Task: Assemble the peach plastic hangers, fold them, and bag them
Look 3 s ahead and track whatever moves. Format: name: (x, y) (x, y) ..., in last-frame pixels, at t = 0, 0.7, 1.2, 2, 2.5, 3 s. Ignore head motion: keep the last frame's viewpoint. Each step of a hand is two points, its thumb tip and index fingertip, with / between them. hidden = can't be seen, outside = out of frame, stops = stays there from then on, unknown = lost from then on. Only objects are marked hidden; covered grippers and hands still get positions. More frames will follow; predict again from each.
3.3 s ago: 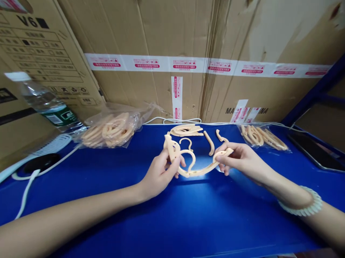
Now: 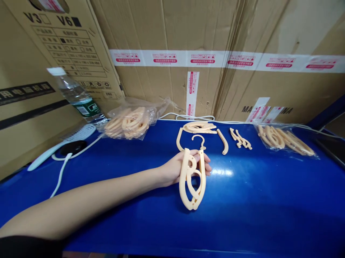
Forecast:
peach plastic folding hanger: (192, 179) (192, 180) (193, 179) (194, 170) (199, 170) (203, 167)
left hand: (205, 153)/(207, 161) (206, 155)/(208, 162) (206, 154)/(209, 162) (187, 139)/(204, 148) (205, 162)/(204, 151) (197, 153)/(200, 163)

